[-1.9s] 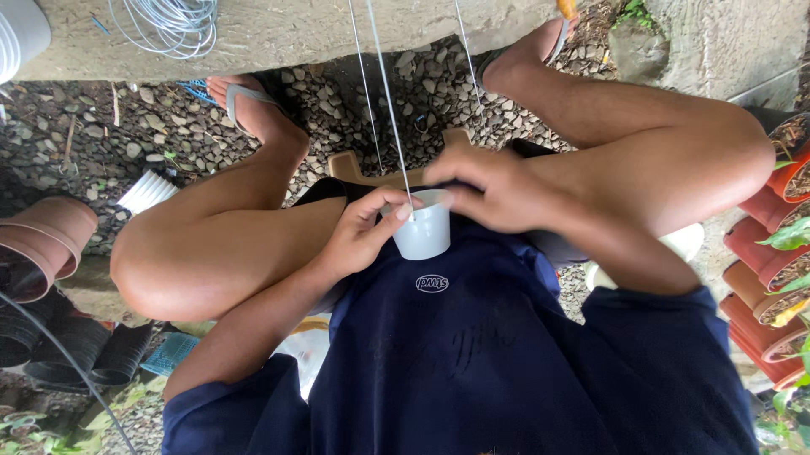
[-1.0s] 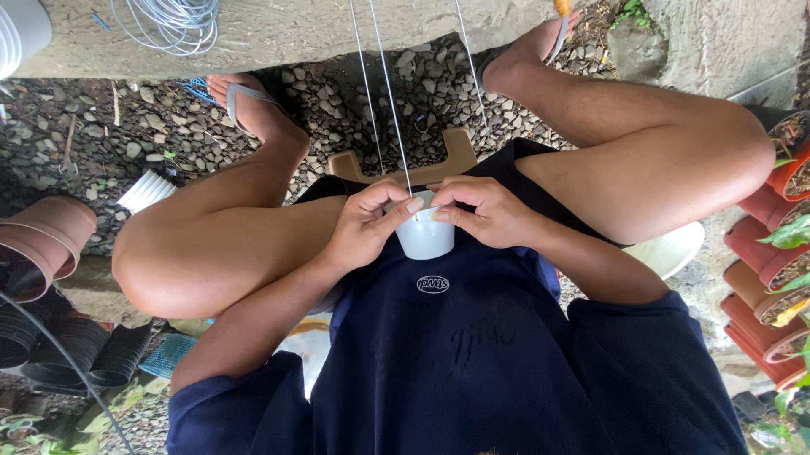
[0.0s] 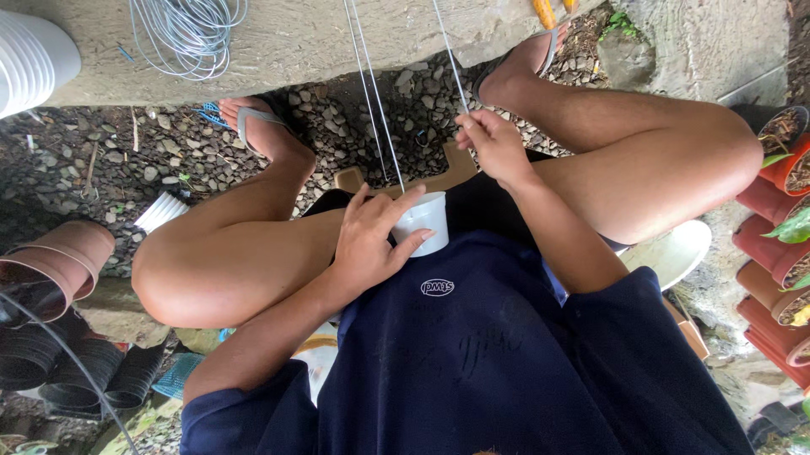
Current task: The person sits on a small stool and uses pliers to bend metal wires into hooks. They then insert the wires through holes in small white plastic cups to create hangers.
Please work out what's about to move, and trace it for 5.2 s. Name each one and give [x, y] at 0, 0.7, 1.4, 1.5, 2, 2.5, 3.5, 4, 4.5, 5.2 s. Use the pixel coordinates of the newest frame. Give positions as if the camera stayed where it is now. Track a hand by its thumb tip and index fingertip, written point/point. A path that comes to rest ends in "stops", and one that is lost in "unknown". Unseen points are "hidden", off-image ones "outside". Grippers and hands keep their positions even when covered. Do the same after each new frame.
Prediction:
small white plastic cup: [423, 224] [406, 220] [404, 219] [404, 223] [409, 227] [406, 232] [418, 240] [412, 243] stops
three-strand metal wire hanger: [378, 99] [358, 89] [428, 81] [429, 86] [489, 79] [444, 124] [394, 127] [388, 128] [386, 130] [395, 133]
left hand: [427, 237]/[420, 191] [411, 227]/[391, 203] [408, 223]/[398, 207] [409, 225]/[401, 209] [404, 231]/[397, 223] [410, 240]/[403, 227] [406, 238]/[409, 231] [428, 249]/[403, 234] [425, 247]/[407, 235] [410, 241]/[409, 232]
right hand: [465, 122]/[457, 124] [405, 153]/[381, 159] [506, 87]/[504, 100] [511, 79]/[506, 93] [495, 114]/[497, 123] [448, 181]/[441, 176] [417, 220]/[404, 193] [410, 223]/[404, 202] [412, 224]/[401, 205] [424, 239]/[419, 226]

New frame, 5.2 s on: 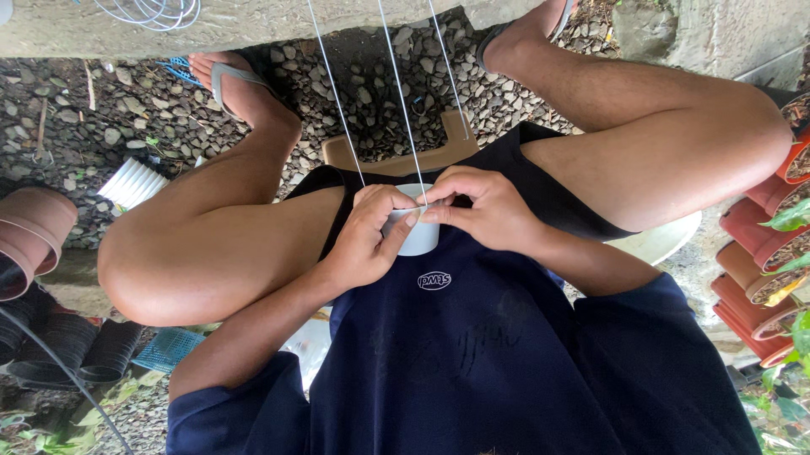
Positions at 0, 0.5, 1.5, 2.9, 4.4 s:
left hand: [414, 218]/[413, 209] [413, 209]/[412, 205] [414, 218]/[413, 211] [413, 221]/[406, 205] [414, 207]/[412, 179]
right hand: [429, 217]/[424, 202] [430, 210]/[424, 200] [428, 205]/[423, 196] [418, 203]/[419, 189] [412, 221]/[415, 214]

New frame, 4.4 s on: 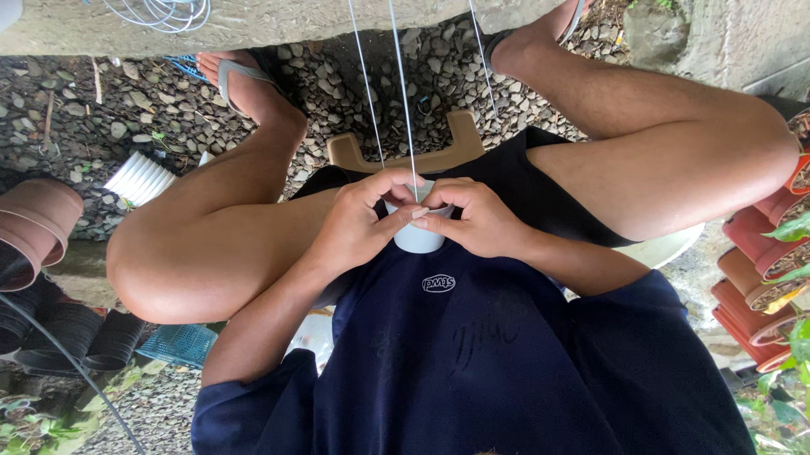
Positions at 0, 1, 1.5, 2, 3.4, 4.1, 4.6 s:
left hand: [421, 212]/[420, 183] [414, 217]/[418, 195] [414, 215]/[419, 195] [415, 217]/[417, 187] [417, 219]/[423, 195] [420, 216]/[424, 200] [419, 215]/[424, 202]

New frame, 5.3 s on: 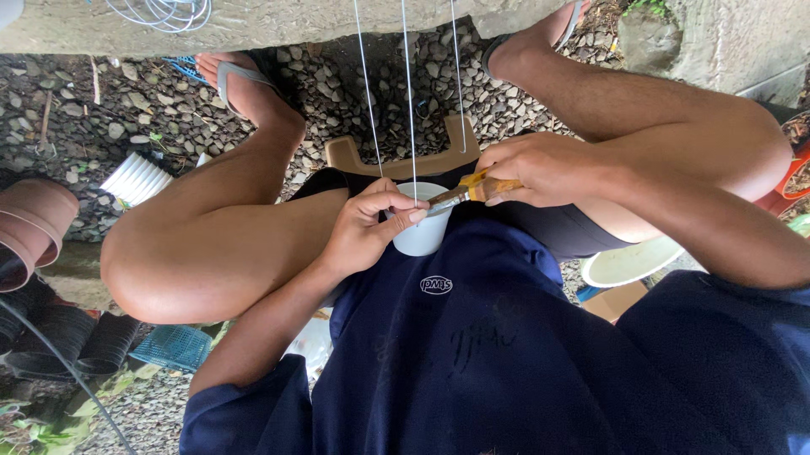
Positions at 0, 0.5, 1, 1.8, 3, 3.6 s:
right hand: [492, 205]/[486, 197] [502, 204]/[481, 202] [495, 217]/[474, 212] [500, 220]/[479, 211] [504, 218]/[512, 207] [499, 222]/[508, 210]

